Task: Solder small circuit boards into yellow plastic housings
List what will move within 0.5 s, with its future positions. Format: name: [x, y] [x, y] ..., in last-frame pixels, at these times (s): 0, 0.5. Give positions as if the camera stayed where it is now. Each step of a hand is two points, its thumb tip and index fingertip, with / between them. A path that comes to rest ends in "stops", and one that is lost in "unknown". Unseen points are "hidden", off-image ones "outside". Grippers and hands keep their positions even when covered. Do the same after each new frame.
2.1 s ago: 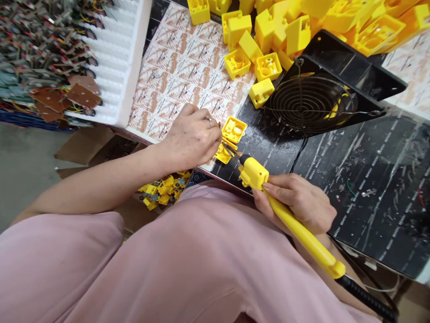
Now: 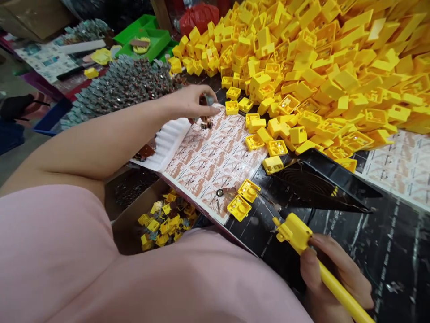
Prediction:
yellow soldering iron: [318, 267] [331, 273]
small wired circuit board: [206, 109] [227, 145]
left hand: [215, 112]/[213, 104] [227, 149]/[229, 136]
right hand: [304, 244]/[313, 242] [309, 254]/[322, 236]

